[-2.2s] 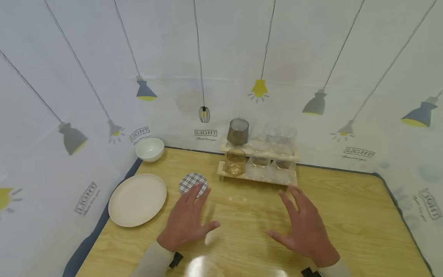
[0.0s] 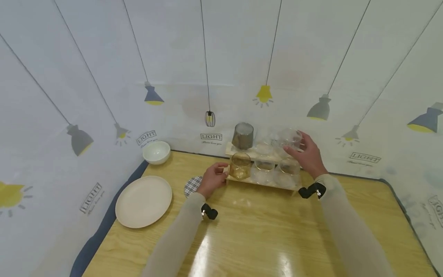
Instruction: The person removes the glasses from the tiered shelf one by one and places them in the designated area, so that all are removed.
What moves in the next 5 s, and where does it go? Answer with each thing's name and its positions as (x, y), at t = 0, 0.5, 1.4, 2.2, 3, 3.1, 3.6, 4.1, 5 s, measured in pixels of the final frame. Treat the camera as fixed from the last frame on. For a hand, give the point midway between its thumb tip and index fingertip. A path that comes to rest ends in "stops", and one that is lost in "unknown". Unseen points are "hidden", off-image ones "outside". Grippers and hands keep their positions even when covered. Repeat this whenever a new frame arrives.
clear faceted glass: (290, 142) (295, 143) (326, 157) (319, 176) stops
right hand: (288, 137) (294, 139) (324, 154) (321, 168) (327, 166) (327, 164) (314, 151) (288, 142) (265, 136)

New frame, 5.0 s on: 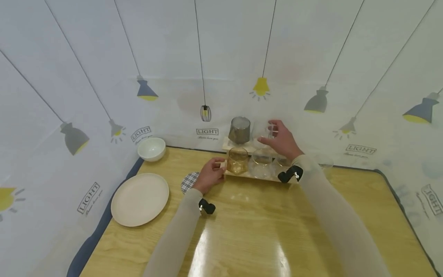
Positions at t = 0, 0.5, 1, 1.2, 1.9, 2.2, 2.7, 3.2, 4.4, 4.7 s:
clear round glass: (262, 134) (266, 131) (282, 129) (291, 129) (338, 143) (350, 149) (352, 163) (345, 172) stops
right hand: (262, 131) (266, 128) (283, 128) (292, 128) (337, 140) (349, 147) (353, 159) (346, 167) (350, 152) (334, 144)

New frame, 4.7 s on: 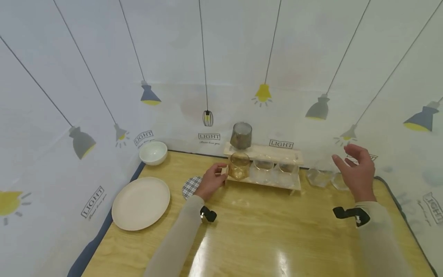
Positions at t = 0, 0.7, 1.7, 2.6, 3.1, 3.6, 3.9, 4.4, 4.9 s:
smoky gray glass: (241, 135) (241, 135) (241, 134) (254, 129) (282, 131) (325, 138) (343, 145) (367, 156) (382, 168)
right hand: (335, 150) (284, 136) (242, 131) (255, 127) (283, 128) (325, 136) (343, 143) (368, 151) (383, 163)

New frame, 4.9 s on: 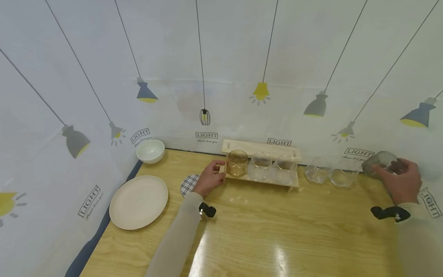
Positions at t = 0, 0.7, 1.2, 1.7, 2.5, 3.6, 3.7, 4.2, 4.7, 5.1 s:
smoky gray glass: (379, 165) (370, 177) stops
clear gold-rimmed glass: (284, 168) (284, 168) (284, 168) (284, 168) (284, 168) (286, 169) (286, 169) (304, 182) (322, 190) (323, 191)
right hand: (380, 160) (371, 172) (374, 171) (368, 167) (309, 164) (283, 165) (284, 166) (302, 177) (318, 183) (322, 184)

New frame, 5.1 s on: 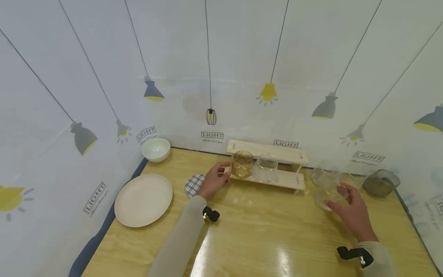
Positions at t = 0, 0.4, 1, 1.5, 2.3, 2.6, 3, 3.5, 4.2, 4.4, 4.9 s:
clear gold-rimmed glass: (266, 168) (266, 168) (266, 168) (266, 168) (266, 168) (266, 168) (266, 168) (270, 171) (298, 189) (310, 192) (359, 195)
right hand: (329, 187) (332, 186) (329, 178) (312, 172) (276, 168) (267, 165) (265, 165) (269, 169) (296, 185) (307, 189) (352, 192)

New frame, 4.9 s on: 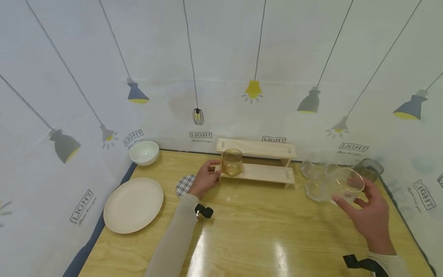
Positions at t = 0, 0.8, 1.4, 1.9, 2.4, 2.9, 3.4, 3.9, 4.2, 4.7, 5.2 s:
clear gold-rimmed glass: (345, 185) (358, 187) (349, 192) stops
amber glass: (232, 162) (232, 162) (232, 162) (232, 162) (232, 162) (232, 162) (232, 162) (232, 163) (232, 161) (234, 163) (244, 170)
right hand: (338, 183) (350, 183) (347, 188) (349, 185) (350, 174) (306, 166) (269, 160) (237, 162) (233, 161) (232, 161) (241, 168)

